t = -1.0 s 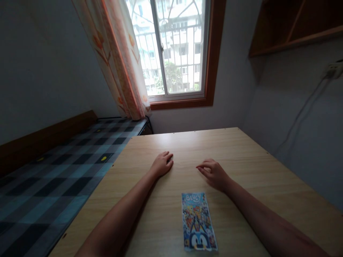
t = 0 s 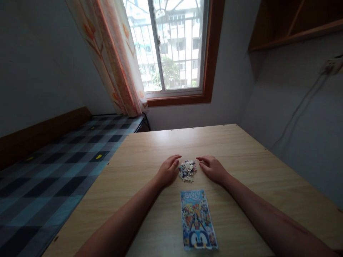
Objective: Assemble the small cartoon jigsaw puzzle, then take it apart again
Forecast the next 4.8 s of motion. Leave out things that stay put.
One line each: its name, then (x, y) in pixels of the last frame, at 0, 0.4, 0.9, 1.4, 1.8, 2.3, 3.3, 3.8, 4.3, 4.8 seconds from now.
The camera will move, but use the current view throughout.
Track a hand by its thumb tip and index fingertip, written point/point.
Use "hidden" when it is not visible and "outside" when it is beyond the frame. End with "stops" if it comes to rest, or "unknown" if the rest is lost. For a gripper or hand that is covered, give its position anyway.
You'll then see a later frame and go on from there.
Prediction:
light blue jigsaw piece: hidden hidden hidden hidden hidden hidden (181, 159) (166, 148) (168, 147) (167, 145)
left hand: (179, 161)/(183, 158) (192, 173)/(192, 160) (190, 175)/(192, 164) (175, 161)/(179, 156) (175, 166)/(179, 167) (175, 165)/(179, 164) (181, 162)/(182, 164) (165, 148)/(166, 150) (168, 150)/(169, 149) (171, 152)/(169, 146)
right hand: (200, 163)/(196, 160) (198, 166)/(193, 161) (200, 168)/(195, 165) (196, 166)/(192, 164) (195, 166)/(191, 165) (199, 159)/(198, 160) (196, 155)/(193, 155) (196, 155)/(193, 156) (196, 156)/(193, 156) (195, 159)/(192, 160)

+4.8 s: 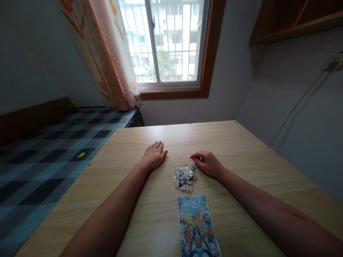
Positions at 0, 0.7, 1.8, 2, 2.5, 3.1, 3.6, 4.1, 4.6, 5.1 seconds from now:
light blue jigsaw piece: (162, 143) hidden (159, 135) stops
light blue jigsaw piece: hidden hidden hidden hidden hidden hidden (191, 164) (189, 157) (159, 143) (156, 147)
left hand: (166, 151)/(164, 144) (165, 144)/(161, 137) (163, 139)/(157, 134) (163, 139)/(156, 134) (161, 141)/(153, 137) (167, 153)/(166, 143) (167, 153)/(168, 144) (188, 161)/(189, 157) (158, 146)/(160, 145) (155, 147)/(155, 145)
right hand: (194, 159)/(190, 160) (194, 157)/(190, 158) (196, 157)/(191, 157) (195, 157)/(190, 157) (194, 162)/(190, 162) (188, 168)/(184, 167) (190, 163)/(190, 164) (191, 160)/(190, 159) stops

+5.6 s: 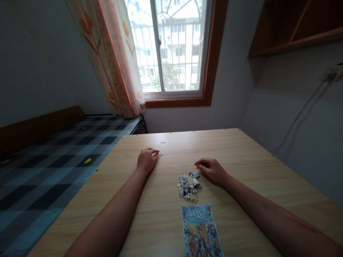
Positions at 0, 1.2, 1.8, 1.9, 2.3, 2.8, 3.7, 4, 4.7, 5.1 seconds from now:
light blue jigsaw piece: (161, 155) (158, 151) hidden hidden hidden (152, 143) (158, 142) stops
left hand: (157, 153)/(159, 153) (155, 153)/(158, 151) (150, 152)/(152, 149) (151, 151)/(151, 148) (150, 147)/(149, 143) (155, 148)/(153, 144) (159, 146)/(158, 143) stops

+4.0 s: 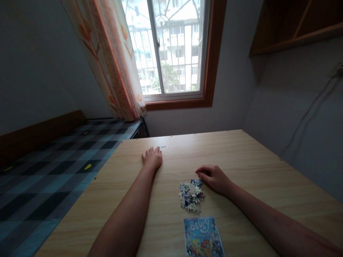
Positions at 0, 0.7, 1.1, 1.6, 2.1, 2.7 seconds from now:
left hand: (160, 151)/(159, 148) (161, 151)/(159, 147) (161, 151)/(159, 148) (171, 152)/(168, 157) (187, 176)/(177, 173) (191, 176)/(181, 171)

